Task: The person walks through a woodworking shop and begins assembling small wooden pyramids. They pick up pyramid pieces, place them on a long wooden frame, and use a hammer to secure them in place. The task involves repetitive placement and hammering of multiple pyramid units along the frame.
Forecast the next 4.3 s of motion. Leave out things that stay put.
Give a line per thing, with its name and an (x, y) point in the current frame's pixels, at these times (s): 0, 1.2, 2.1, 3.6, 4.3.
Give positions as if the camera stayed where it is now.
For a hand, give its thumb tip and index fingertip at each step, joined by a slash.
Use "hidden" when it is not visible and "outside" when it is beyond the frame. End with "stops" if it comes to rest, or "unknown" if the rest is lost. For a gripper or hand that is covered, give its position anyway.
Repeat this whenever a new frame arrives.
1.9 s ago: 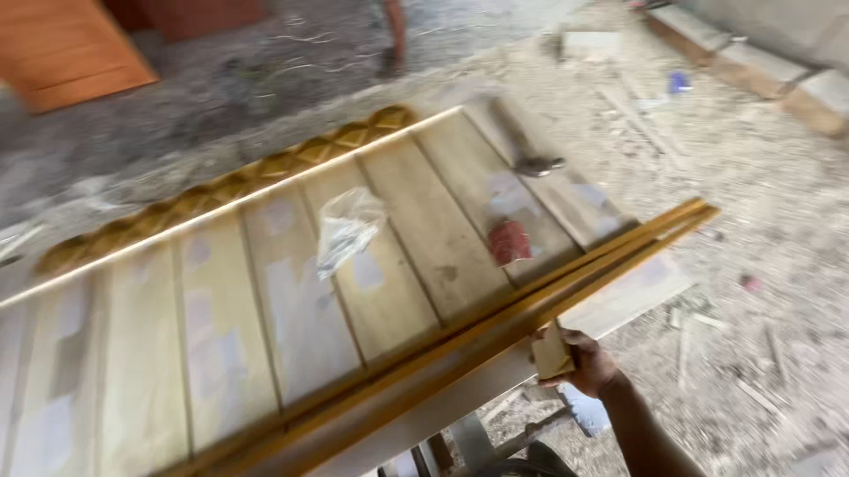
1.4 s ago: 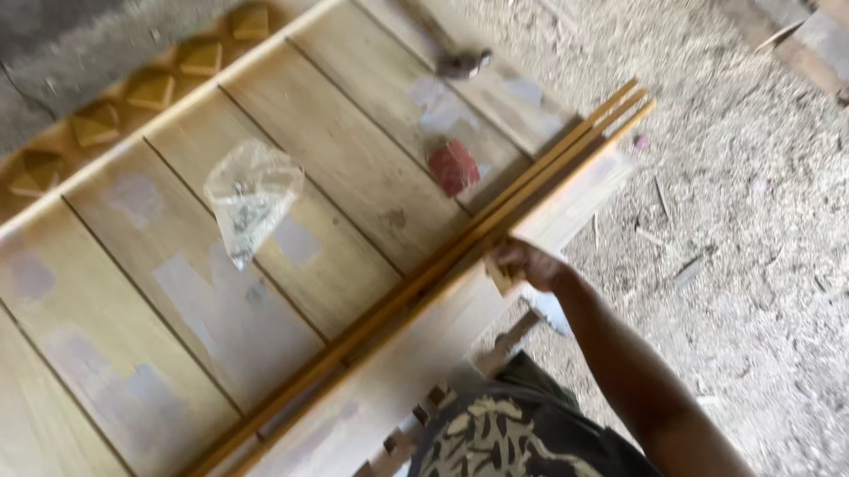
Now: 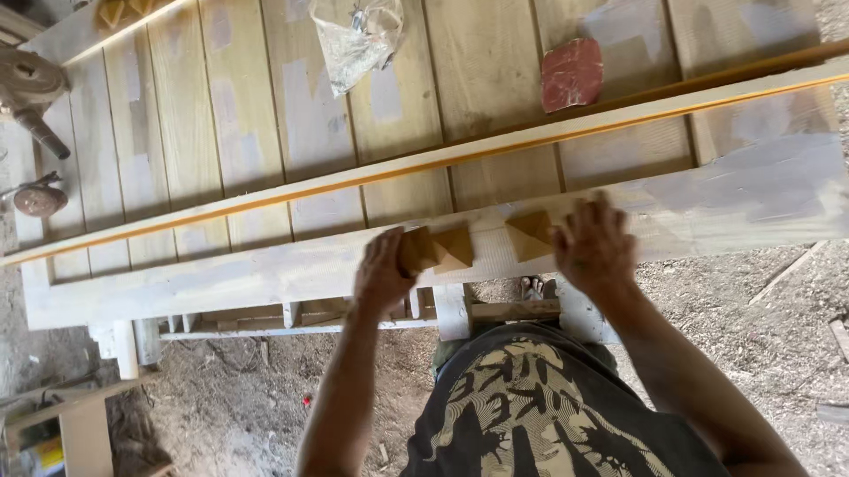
small wooden pyramid: (417, 250) (318, 260) (281, 311) (260, 367) (218, 472)
small wooden pyramid: hidden (323, 266) (293, 255) stops
small wooden pyramid: (452, 248) (351, 268) (331, 256) stops
left hand: (420, 277)/(404, 226) (335, 287)/(310, 256) (292, 369)/(254, 343) (234, 378)/(237, 371) outside
right hand: (553, 233)/(575, 207) (372, 271)/(375, 249) (285, 319)/(286, 298) (281, 380)/(265, 367) outside/(219, 461)

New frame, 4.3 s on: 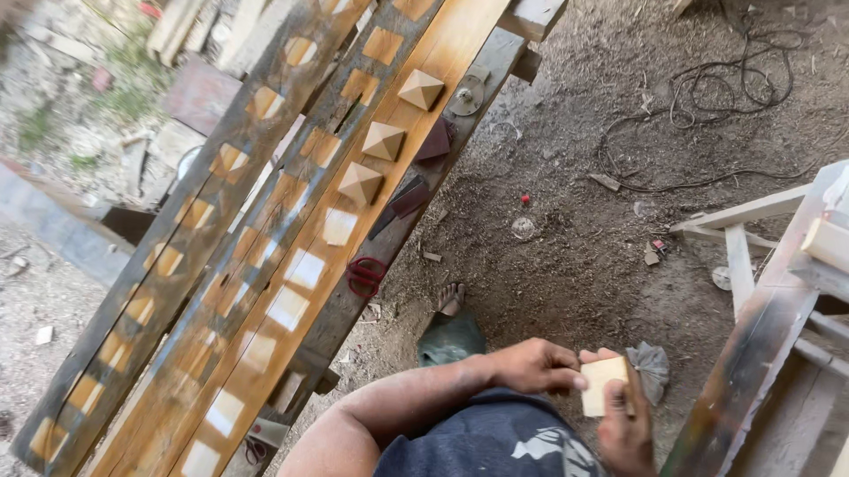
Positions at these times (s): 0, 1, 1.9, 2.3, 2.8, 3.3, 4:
small wooden pyramid: (604, 386) (615, 425) outside outside outside outside outside
round sanding disc: (466, 94) (504, 136) outside outside outside outside outside
left hand: (578, 377)/(577, 377) (504, 131)/(511, 123) outside outside outside outside outside
right hand: (623, 384)/(606, 359) (640, 419)/(629, 396) outside outside outside outside outside

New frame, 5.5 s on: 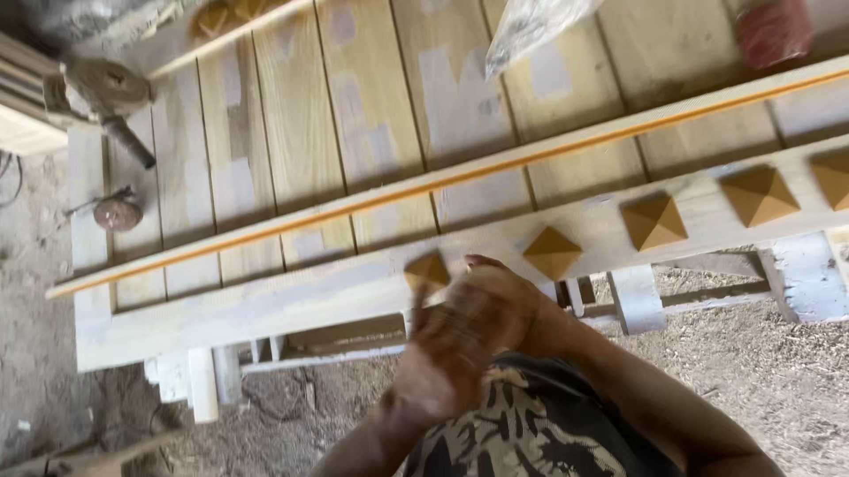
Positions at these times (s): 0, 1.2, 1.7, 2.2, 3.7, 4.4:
small wooden pyramid: (552, 253) (552, 253) (547, 258) (558, 286) (646, 282) (541, 241)
round sanding disc: (478, 302) (367, 278) (373, 320) (443, 258) (505, 346) hidden
left hand: (498, 334)/(485, 278) (381, 280)/(384, 252) (385, 322)/(386, 301) (486, 292)/(470, 240) (544, 346)/(568, 338) (536, 441)/(532, 423)
right hand: (480, 330)/(472, 264) (452, 290)/(472, 225) (540, 288)/(551, 230) (569, 287)/(545, 253) (653, 256)/(611, 239) (531, 274)/(534, 200)

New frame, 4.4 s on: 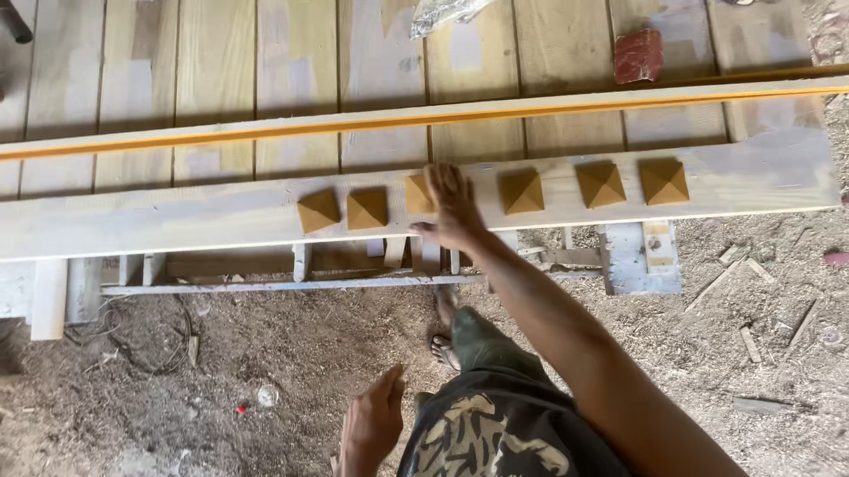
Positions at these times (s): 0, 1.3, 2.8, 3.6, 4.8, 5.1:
small wooden pyramid: (520, 191) (593, 228) (532, 250) (510, 178) stops
small wooden pyramid: (600, 184) (600, 184) (600, 184) (591, 195) (744, 170) (727, 171)
round sanding disc: hidden (611, 201) (520, 316) (470, 341) (781, 144) (672, 209)
left hand: (392, 382)/(395, 369) (583, 228)/(614, 207) (507, 277)/(503, 279) (463, 339)/(464, 337) (791, 185)/(845, 160) (673, 237)/(686, 203)
right hand: (419, 233)/(431, 164) (578, 241)/(560, 189) (518, 266)/(510, 260) (575, 230)/(564, 164) (658, 150)/(632, 176) (658, 144)/(635, 168)

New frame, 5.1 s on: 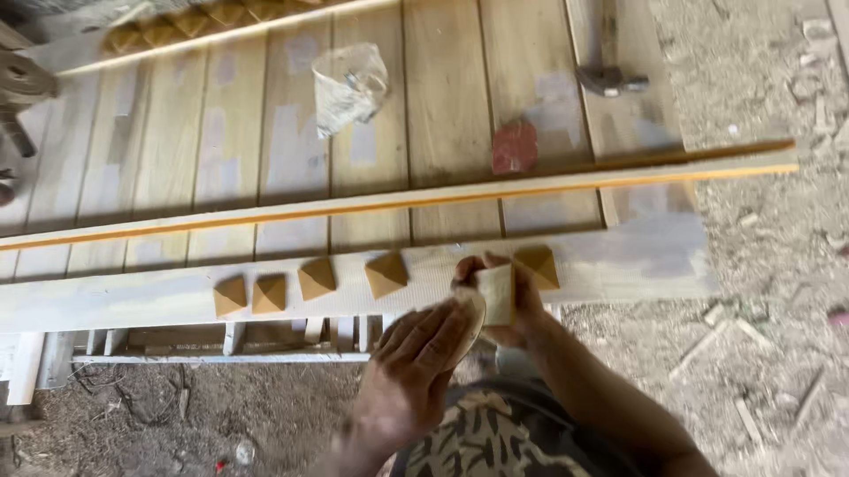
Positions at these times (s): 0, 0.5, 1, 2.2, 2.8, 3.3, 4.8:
small wooden pyramid: (495, 294) (462, 287) (502, 269) (446, 270) stops
small wooden pyramid: (536, 268) (536, 268) hidden (542, 283) (517, 293) (524, 267) (480, 287)
round sanding disc: (460, 325) (406, 265) (406, 299) (399, 319) (468, 278) (476, 285) (430, 307)
left hand: (465, 351)/(469, 321) (385, 289)/(409, 272) (419, 315)/(437, 295) (404, 329)/(411, 311) (474, 318)/(486, 293) (447, 308)/(464, 291) (473, 336)/(425, 274)
right hand: (491, 247)/(464, 273) (480, 274)/(441, 264) (528, 252)/(510, 246) (531, 295)/(541, 253) (527, 301)/(523, 276) (539, 285)/(535, 257) (485, 312)/(474, 296)

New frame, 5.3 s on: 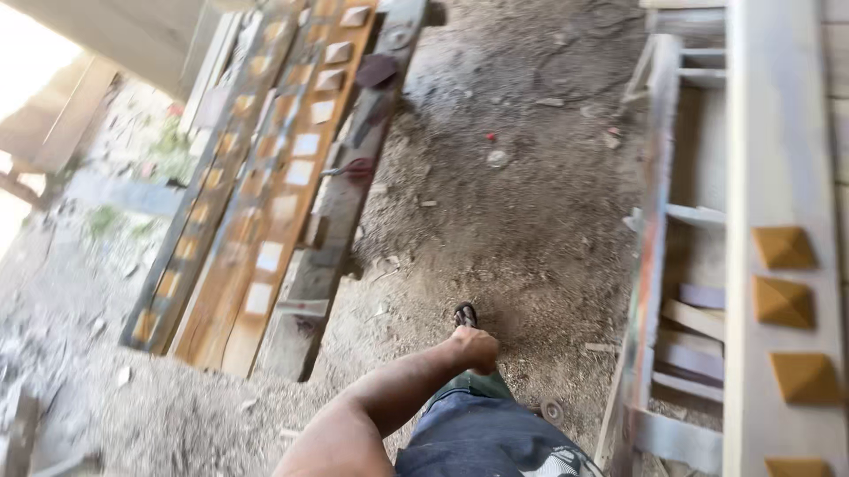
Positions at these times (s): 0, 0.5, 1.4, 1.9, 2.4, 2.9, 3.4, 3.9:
small wooden pyramid: (329, 81) (329, 81) (329, 87) (304, 51) hidden hidden hidden hidden
small wooden pyramid: (338, 53) (338, 53) (338, 53) (338, 53) (348, 79) (499, 119) (735, 182) (794, 159)
small wooden pyramid: (354, 17) (354, 17) (354, 17) (358, 34) outside (508, 18) (542, 275) (529, 303)
left hand: (495, 370)/(481, 363) (437, 269)/(428, 260) (349, 106)/(321, 100) (301, 72)/(326, 74) (367, 94)/(337, 83) (448, 83)/(436, 65) (708, 200)/(749, 171) (780, 183)/(821, 155)

